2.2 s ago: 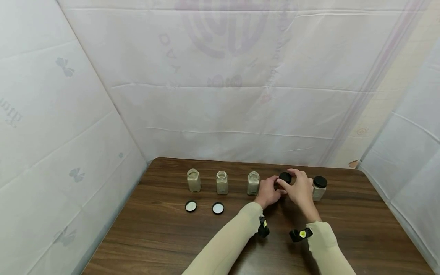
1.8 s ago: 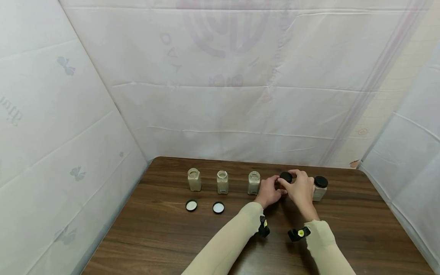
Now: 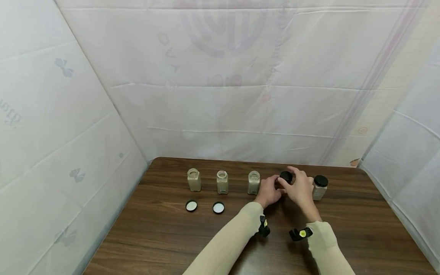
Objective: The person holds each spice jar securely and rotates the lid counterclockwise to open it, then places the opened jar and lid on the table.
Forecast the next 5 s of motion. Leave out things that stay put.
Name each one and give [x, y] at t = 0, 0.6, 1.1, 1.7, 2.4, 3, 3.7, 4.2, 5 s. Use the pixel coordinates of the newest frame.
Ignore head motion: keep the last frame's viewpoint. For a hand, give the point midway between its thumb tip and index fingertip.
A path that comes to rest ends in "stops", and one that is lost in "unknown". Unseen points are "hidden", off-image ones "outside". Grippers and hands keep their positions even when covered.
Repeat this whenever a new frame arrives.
black jar lid with white liner: [286, 176] [286, 175] [286, 175] [287, 176] [291, 173] stops

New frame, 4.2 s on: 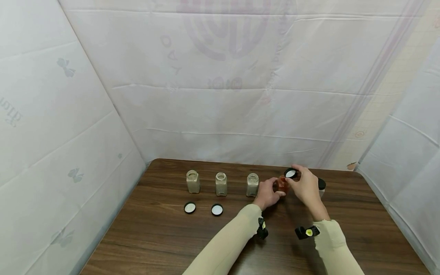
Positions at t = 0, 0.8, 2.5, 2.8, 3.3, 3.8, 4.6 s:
black jar lid with white liner: [291, 173] [291, 174] [293, 187] [294, 194] [290, 204] [285, 210] [281, 213]
right hand: [285, 172] [285, 172] [288, 187] [289, 194] [285, 204] [280, 212] [277, 215]

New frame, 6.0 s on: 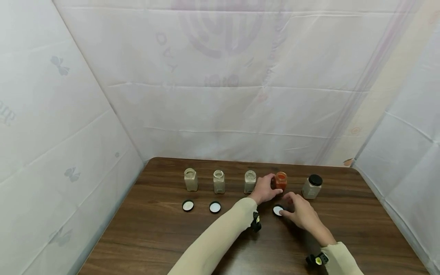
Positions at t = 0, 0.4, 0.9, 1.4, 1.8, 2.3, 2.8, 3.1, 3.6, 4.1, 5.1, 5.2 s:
left hand: [275, 185] [276, 179] [278, 174] [287, 168] [297, 172] [306, 180] [306, 186] [306, 188] [306, 187] stops
right hand: [277, 207] [283, 200] [290, 195] [305, 188] [314, 183] [319, 180] [316, 179] [313, 179] [311, 178] stops

